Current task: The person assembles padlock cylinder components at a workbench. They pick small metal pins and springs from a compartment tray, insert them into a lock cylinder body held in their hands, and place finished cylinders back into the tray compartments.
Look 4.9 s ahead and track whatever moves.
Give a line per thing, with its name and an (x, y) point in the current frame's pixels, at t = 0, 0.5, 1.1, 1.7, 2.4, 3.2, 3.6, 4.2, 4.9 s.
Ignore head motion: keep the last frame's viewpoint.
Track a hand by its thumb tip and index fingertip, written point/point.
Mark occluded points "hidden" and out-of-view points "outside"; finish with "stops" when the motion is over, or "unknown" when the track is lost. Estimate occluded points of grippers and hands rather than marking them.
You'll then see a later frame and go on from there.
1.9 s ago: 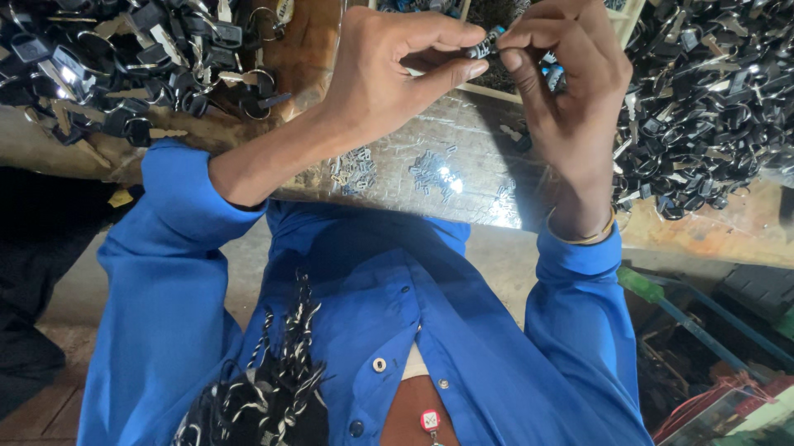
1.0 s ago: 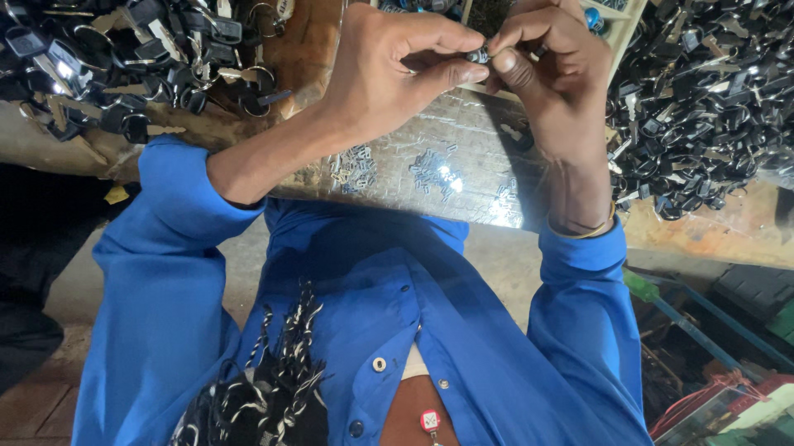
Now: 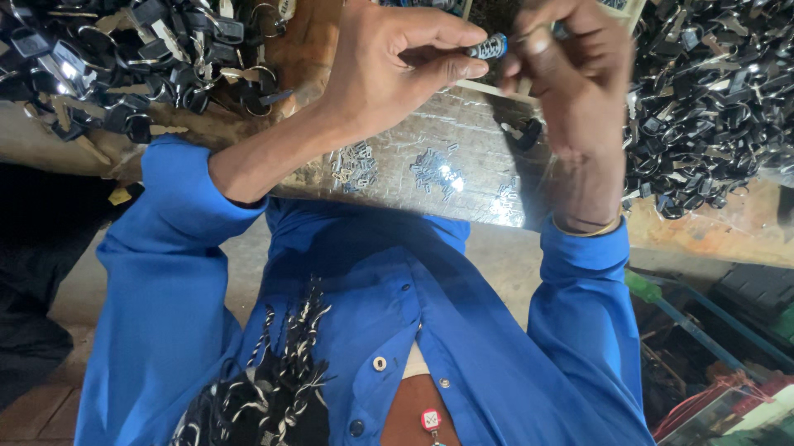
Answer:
right hand: (533, 34)/(534, 31) (579, 14)/(573, 38) (528, 39)/(551, 30) (530, 22)/(541, 34) (524, 53)/(536, 21) (511, 49)/(509, 39) (502, 48)/(497, 40) (483, 53)/(487, 38) (535, 39)/(531, 28)

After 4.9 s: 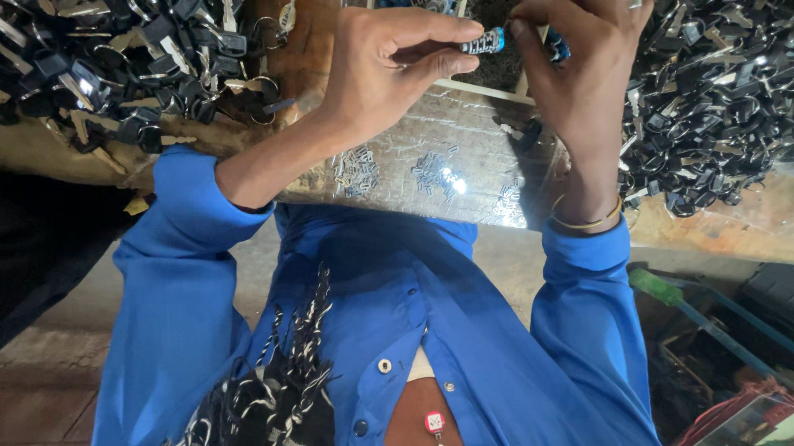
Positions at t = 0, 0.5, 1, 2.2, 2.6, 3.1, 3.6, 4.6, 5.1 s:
left hand: (468, 58)/(471, 28) (471, 59)/(475, 29) (472, 61)/(471, 38) (469, 52)/(468, 36) (465, 52)/(464, 38) (465, 52)/(464, 38) (470, 54)/(468, 41) (470, 58)/(469, 47) (471, 65)/(472, 52)
right hand: (529, 41)/(523, 30) (509, 37)/(503, 38) (492, 39)/(489, 44) (510, 43)/(506, 30) (514, 36)/(515, 31) (514, 48)/(521, 34) (504, 53)/(515, 32) (501, 58)/(509, 35) (498, 68)/(503, 35)

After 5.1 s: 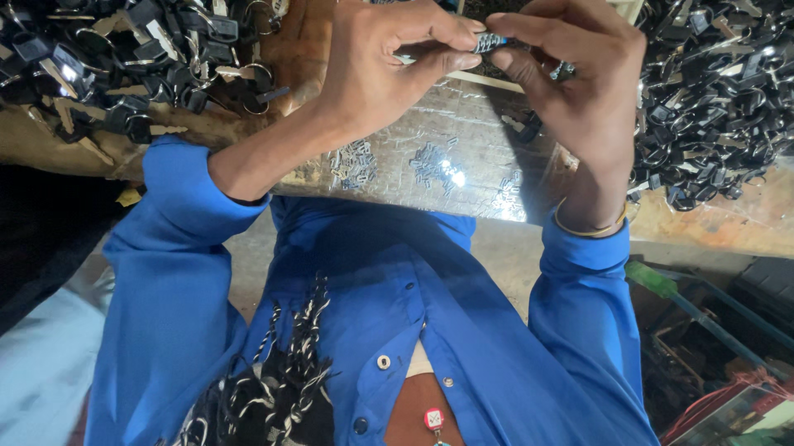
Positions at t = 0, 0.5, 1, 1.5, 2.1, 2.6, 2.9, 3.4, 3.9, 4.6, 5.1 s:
silver lock cylinder with blue cap: (489, 42) (481, 51) (425, 156) (386, 227) (403, 221) (404, 221) (394, 218) (394, 217) (399, 219) (421, 236) (401, 221)
left hand: (468, 53)/(469, 39) (456, 67)/(458, 50) (423, 114)/(418, 107) (377, 234)/(375, 216) (397, 233)/(393, 219) (394, 232)/(395, 220) (383, 232)/(383, 217) (385, 230)/(383, 216) (390, 232)/(389, 217) (410, 247)/(411, 241) (395, 232)/(389, 220)
right hand: (496, 56)/(501, 22) (539, 55)/(548, 50) (501, 189)/(509, 173) (453, 243)/(492, 210) (433, 233)/(433, 227) (410, 233)/(415, 225) (418, 235)/(426, 224) (418, 235)/(429, 220) (423, 229)/(425, 226) (437, 244)/(442, 237) (453, 235)/(456, 233)

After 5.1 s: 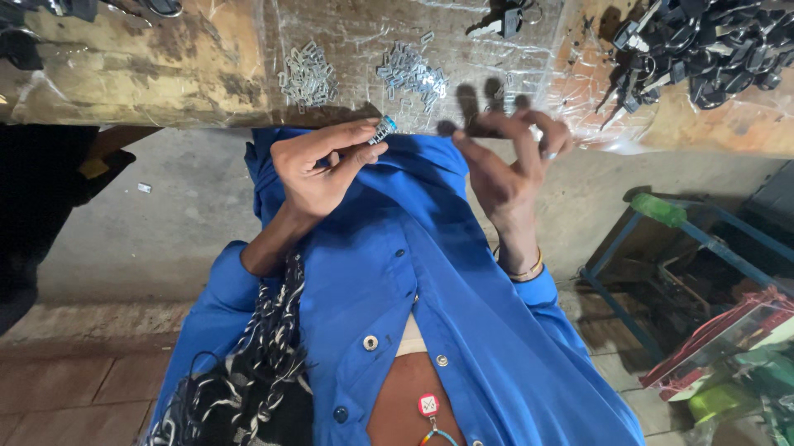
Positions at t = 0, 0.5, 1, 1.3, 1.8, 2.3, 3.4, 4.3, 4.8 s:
silver lock cylinder with blue cap: (382, 130) (385, 126) (366, 127) (317, 116) (382, 125) (388, 129) (381, 123) (369, 123) (378, 139)
left hand: (376, 147)/(367, 129) (378, 145)/(370, 125) (356, 143)/(348, 130) (311, 136)/(301, 123) (373, 144)/(367, 125) (375, 151)/(375, 138) (368, 144)/(364, 129) (361, 138)/(353, 120) (366, 153)/(361, 132)
right hand: (450, 143)/(453, 137) (408, 142)/(413, 133) (375, 141)/(370, 124) (356, 134)/(354, 120) (402, 127)/(407, 124) (389, 145)/(400, 139) (382, 138)/(400, 126) (382, 140)/(377, 121) (384, 151)/(384, 117)

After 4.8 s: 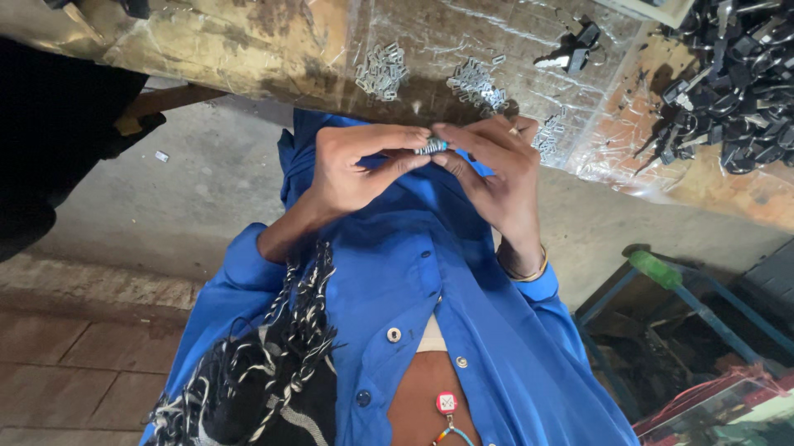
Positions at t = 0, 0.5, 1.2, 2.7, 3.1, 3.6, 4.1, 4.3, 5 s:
black-headed keys on a ring: (572, 51) (572, 51) (483, 156) (670, 91) (573, 59) (575, 40) (568, 29) stops
left hand: (419, 157)/(420, 136) (426, 163)/(414, 156) (422, 146)/(374, 141) (588, 6)/outside outside unknown
right hand: (434, 158)/(444, 127) (437, 171)/(447, 152) (483, 168)/(495, 153) (732, 118)/(761, 103) (612, 70)/(657, 34) (639, 51)/(670, 16) outside outside outside

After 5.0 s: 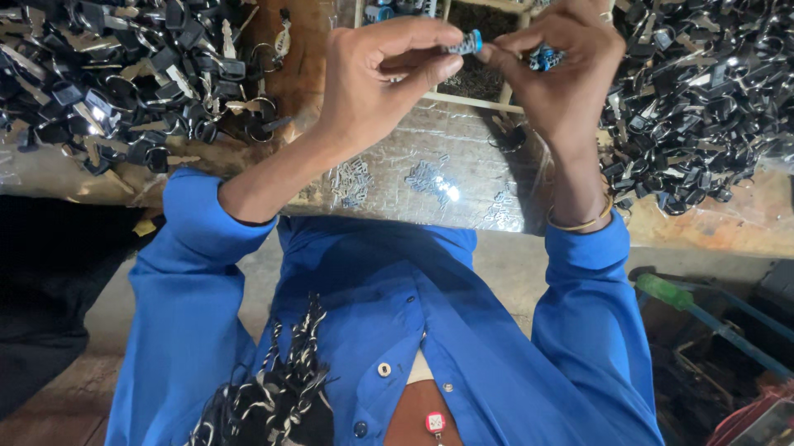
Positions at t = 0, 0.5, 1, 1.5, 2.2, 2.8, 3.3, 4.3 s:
silver lock cylinder with blue cap: (465, 45) (464, 53) (459, 48) (459, 52) (466, 47) (471, 50) (461, 68) (462, 82)
left hand: (453, 63)/(458, 28) (456, 68)/(456, 45) (453, 65)/(450, 45) (452, 68)/(449, 47) (453, 66)/(452, 45) (460, 67)/(457, 43) (458, 78)/(457, 54) (462, 93)/(460, 72)
right hand: (485, 51)/(504, 43) (482, 47)/(477, 39) (470, 51)/(481, 34) (468, 44)/(479, 36) (477, 64)/(486, 54) (499, 42)/(507, 37) (475, 68)/(479, 62) (480, 86)/(480, 75)

